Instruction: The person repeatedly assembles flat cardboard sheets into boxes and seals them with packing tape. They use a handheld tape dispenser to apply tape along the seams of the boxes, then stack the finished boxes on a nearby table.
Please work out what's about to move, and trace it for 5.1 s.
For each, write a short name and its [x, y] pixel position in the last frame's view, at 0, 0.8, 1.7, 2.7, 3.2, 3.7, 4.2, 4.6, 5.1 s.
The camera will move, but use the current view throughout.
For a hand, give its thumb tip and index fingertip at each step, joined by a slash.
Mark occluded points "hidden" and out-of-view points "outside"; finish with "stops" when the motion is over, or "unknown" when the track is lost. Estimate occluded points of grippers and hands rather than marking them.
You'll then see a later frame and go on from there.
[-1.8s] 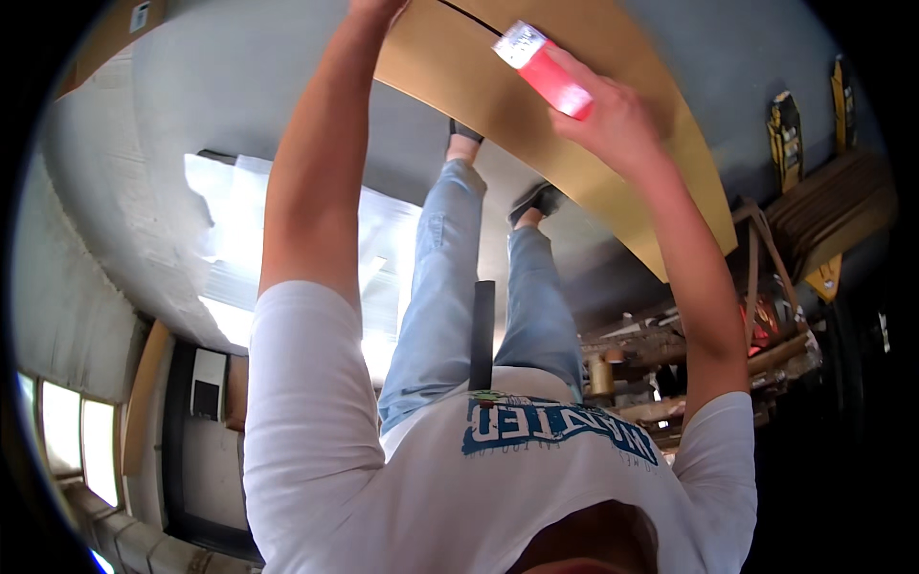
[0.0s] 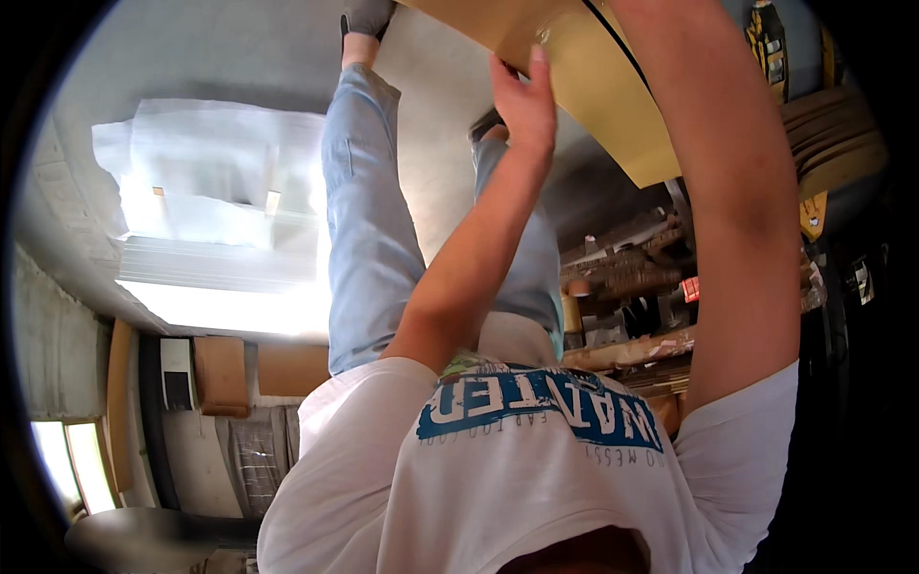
red tape dispenser: hidden outside [621, 103] [645, 201] [659, 216] [651, 204] [602, 200] [610, 182] [596, 183]
long brown cardboard box: [589, 65] [689, 176] [689, 176] [689, 176] [689, 176] [689, 176] [689, 176] [689, 176] [580, 71]
right hand: outside outside [628, 135]/[635, 89] [630, 187]/[634, 173] [660, 220]/[663, 210] [645, 213]/[653, 196] [588, 200]/[594, 195] [606, 180]/[599, 183] [608, 176]/[603, 171]

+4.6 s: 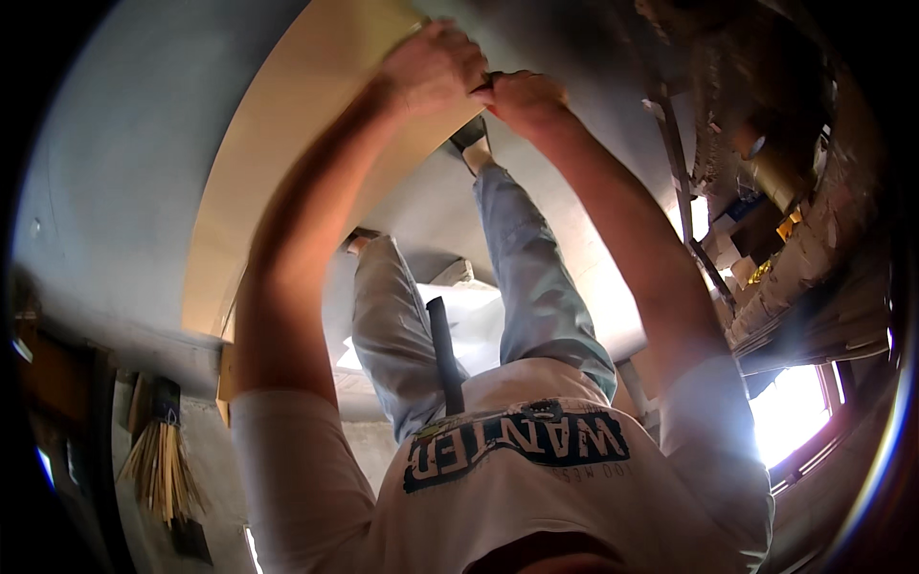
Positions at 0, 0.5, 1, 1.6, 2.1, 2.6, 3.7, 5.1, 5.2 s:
red tape dispenser: [497, 83] [490, 110] [440, 265] [249, 401] [161, 345] [156, 280] [144, 393] [704, 470] [728, 434]
long brown cardboard box: [294, 158] [335, 149] [308, 162] [308, 162] [308, 162] [308, 162] [223, 227] hidden hidden
left hand: [462, 79]/[471, 69] outside [307, 251]/[344, 236] [255, 396]/[249, 380] [287, 353]/[287, 350] [283, 322]/[285, 325] [257, 406]/[251, 388] [706, 459]/[723, 437] [771, 372]/[787, 347]
right hand: [481, 100]/[498, 98] [470, 102]/[483, 85] [477, 288]/[427, 241] [254, 396]/[236, 412] [157, 348]/[154, 348] [161, 285]/[154, 278] [159, 403]/[148, 382] [679, 476]/[677, 475] [704, 443]/[706, 442]

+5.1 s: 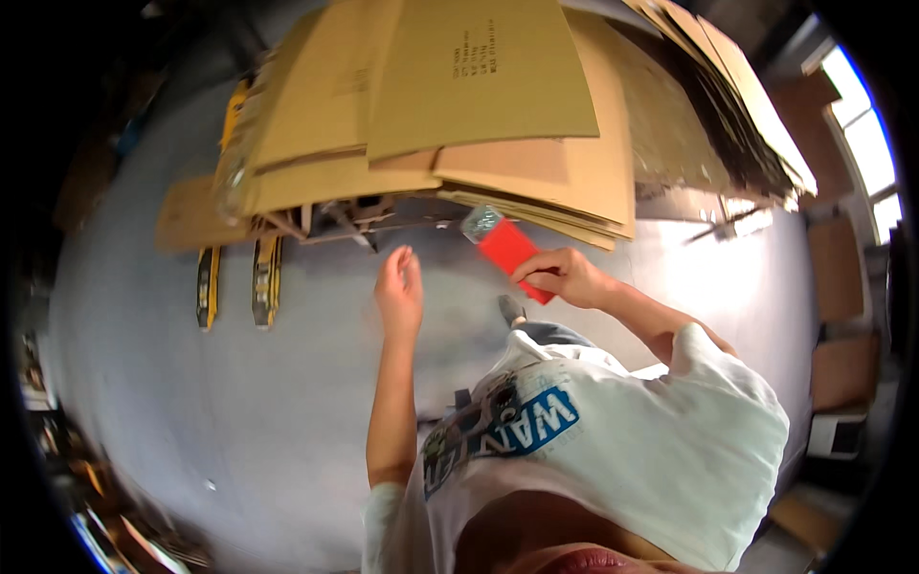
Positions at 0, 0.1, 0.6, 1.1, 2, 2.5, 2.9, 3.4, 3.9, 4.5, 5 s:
red tape dispenser: [508, 251] [599, 215] [674, 202] [660, 190] [643, 103] [620, 195] outside [274, 493] [352, 430] [375, 374] [315, 292]
long brown cardboard box: [481, 79] [481, 79] [587, 98] [603, 110] [615, 103] [654, 37] [480, 99] outside [335, 514] [347, 456] [346, 469]
left hand: [414, 256]/[404, 246] [449, 202]/[433, 195] [444, 176]/[420, 178] [486, 188]/[480, 204] [510, 92]/[464, 89] [566, 77]/[559, 72] [184, 312]/[174, 281] outside [348, 461]/[353, 468] [367, 446]/[367, 452] [406, 490]/[406, 496]
right hand: [532, 279]/[519, 280] [607, 248]/[596, 245] [656, 215]/[656, 209] [639, 193]/[642, 197] [628, 104]/[618, 115] [637, 181]/[625, 166] [635, 94]/outside [344, 516]/[323, 504] [375, 435]/[371, 431] [394, 381]/[387, 373] [330, 316]/[331, 301]

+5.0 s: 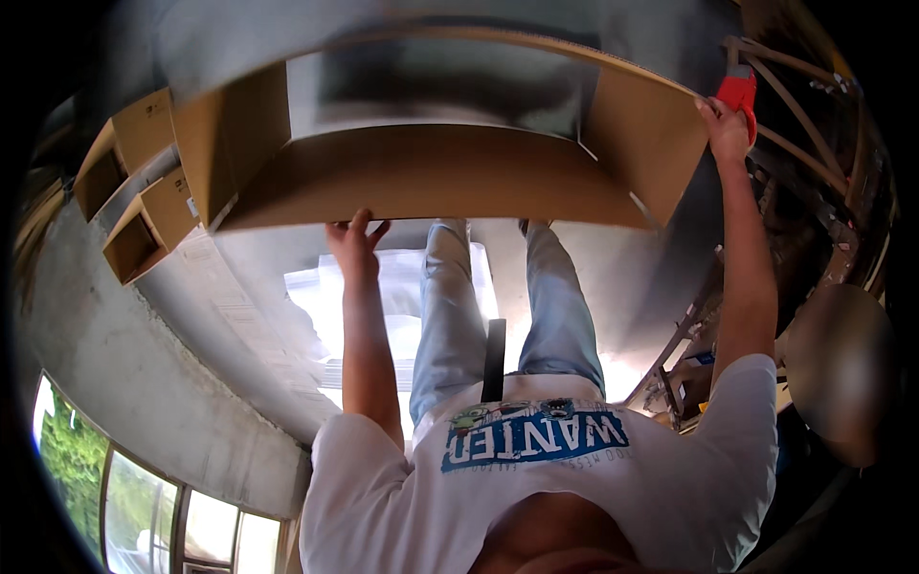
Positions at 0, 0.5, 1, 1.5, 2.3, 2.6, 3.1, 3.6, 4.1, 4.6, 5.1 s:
red tape dispenser: [737, 98] [703, 153] [709, 145] [677, 156] [582, 13] [546, 51] [550, 40] [547, 75] [430, 62] [453, 209] [451, 204]
long brown cardboard box: [438, 151] [424, 165] [468, 164] [468, 179] [446, 138] [442, 122] [424, 118] [458, 114] [443, 118] stops
left hand: [364, 206]/[345, 196] [214, 211]/[193, 211] [273, 169]/[252, 158] [351, 178]/[311, 149] [367, 147]/[349, 136] [371, 147]/[328, 126] [366, 139]/[338, 107] [390, 125]/[372, 93] [394, 116]/[380, 85] [396, 124]/[385, 93] [394, 119]/[378, 88]
right hand: [695, 99]/[707, 102] [656, 158]/[674, 157] [668, 141]/[684, 148] [628, 130]/[644, 131] [523, 36]/[525, 6] [543, 85]/[532, 62] [558, 99]/[532, 58] [532, 129]/[532, 95] [412, 63]/[440, 37] [435, 235]/[464, 203] [436, 213]/[465, 191]

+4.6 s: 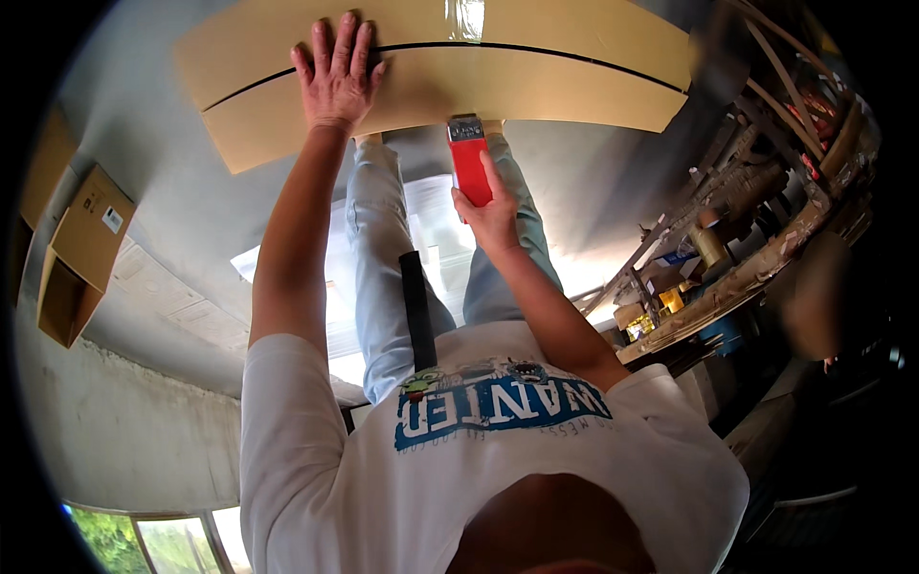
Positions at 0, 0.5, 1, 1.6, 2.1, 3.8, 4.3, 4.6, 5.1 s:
red tape dispenser: [470, 161] [459, 152] [468, 152] [477, 138] [308, 70] [719, 98] [730, 106] [717, 76] [669, 133]
left hand: [384, 62]/[369, 23] [387, 56]/[367, 16] outside [389, 98]/[426, 110] [181, 102]/[198, 105] [653, 82]/[673, 76] [693, 70]/[698, 52] [657, 58]/[682, 26] [674, 98]/[689, 85]
right hand: [453, 194]/[480, 153] [444, 166]/[471, 135] [444, 162]/[471, 140] [513, 172]/[483, 108] [348, 78]/[295, 51] [724, 115]/[723, 99] [734, 101]/[729, 90] [726, 62]/[719, 48] [668, 149]/[666, 135]

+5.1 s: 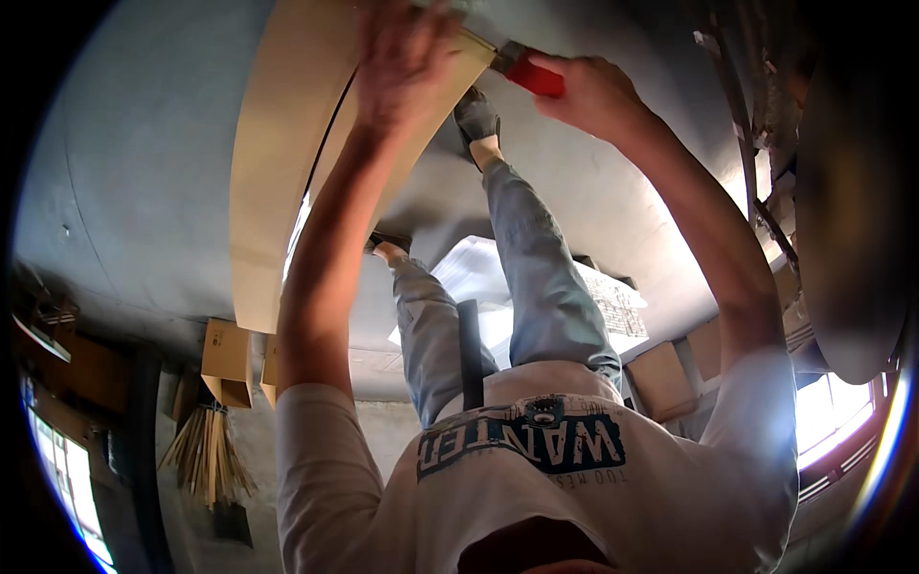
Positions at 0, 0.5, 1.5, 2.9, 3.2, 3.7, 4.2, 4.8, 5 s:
red tape dispenser: [531, 70] [499, 54] [285, 385] [226, 290] [213, 333] outside [343, 548] [357, 361] [614, 297]
long brown cardboard box: [330, 136] [356, 147] [261, 376] [290, 296] [286, 332] [325, 554] [391, 549] hidden hidden
left hand: [448, 51]/[426, 17] [374, 10]/outside [280, 388]/[283, 376] [304, 323]/[309, 308] [326, 360]/[314, 338] [362, 548]/[356, 535] [413, 513]/[410, 505] [306, 351]/[308, 344] [320, 418]/[305, 384]
right hand: [547, 100]/[539, 72] [478, 64]/[505, 67] [295, 382]/[269, 391] [254, 296]/[242, 279] [241, 337]/[221, 318] outside/[292, 573] [351, 540]/[347, 541] [390, 378]/[387, 363] [591, 299]/[594, 291]

